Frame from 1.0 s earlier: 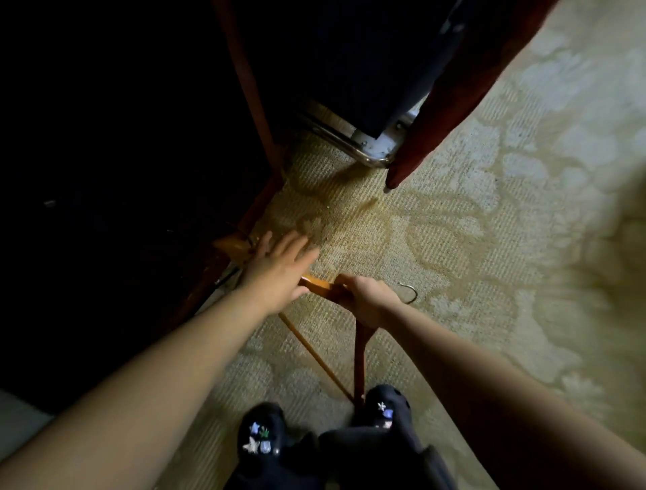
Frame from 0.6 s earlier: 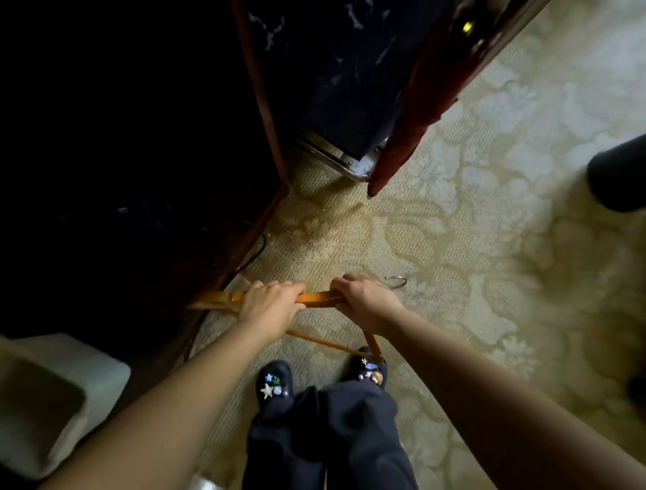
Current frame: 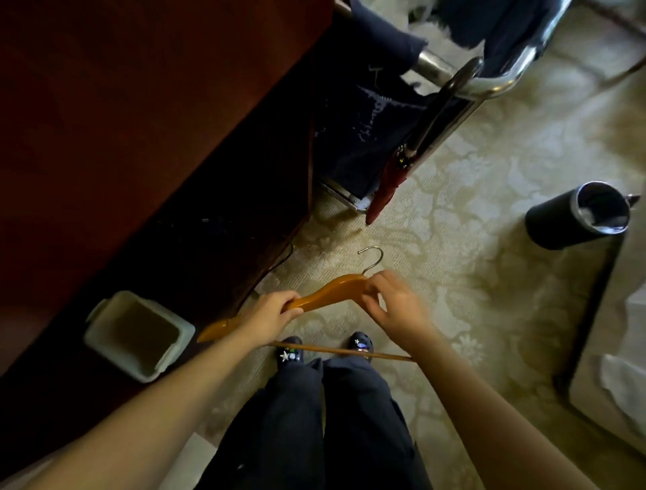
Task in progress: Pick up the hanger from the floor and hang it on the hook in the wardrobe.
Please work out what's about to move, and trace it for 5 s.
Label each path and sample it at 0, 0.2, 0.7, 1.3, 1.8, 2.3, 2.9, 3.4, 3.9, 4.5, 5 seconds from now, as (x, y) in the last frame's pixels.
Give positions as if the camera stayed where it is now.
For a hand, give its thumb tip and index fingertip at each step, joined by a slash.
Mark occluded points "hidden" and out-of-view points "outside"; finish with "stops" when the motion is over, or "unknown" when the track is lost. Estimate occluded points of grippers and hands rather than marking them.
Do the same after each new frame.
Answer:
wooden hanger with metal hook: (345, 288) (343, 297) (341, 313) outside outside outside outside hidden hidden hidden hidden
left hand: (304, 306)/(302, 308) (288, 325)/(289, 326) (290, 372)/(291, 369) outside outside outside outside unknown
right hand: (362, 294)/(365, 289) (366, 315)/(370, 289) (374, 328)/(368, 315) outside outside outside outside unknown

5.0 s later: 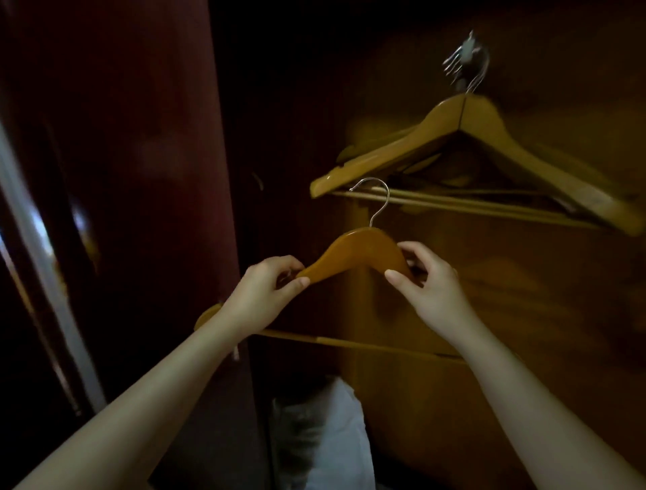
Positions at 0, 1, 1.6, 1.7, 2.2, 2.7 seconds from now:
wooden hanger with metal hook: (363, 250) (503, 72) (458, 111) stops
left hand: (310, 279)/(313, 273) (434, 106)/(432, 87) (399, 149)/(398, 133) (398, 150)/(396, 136) (398, 151)/(393, 135) (386, 156)/(384, 127)
right hand: (386, 270)/(389, 244) (529, 86)/(544, 39) (478, 123)/(487, 82) (477, 123)/(488, 80) (474, 141)/(491, 81) (469, 148)/(495, 90)

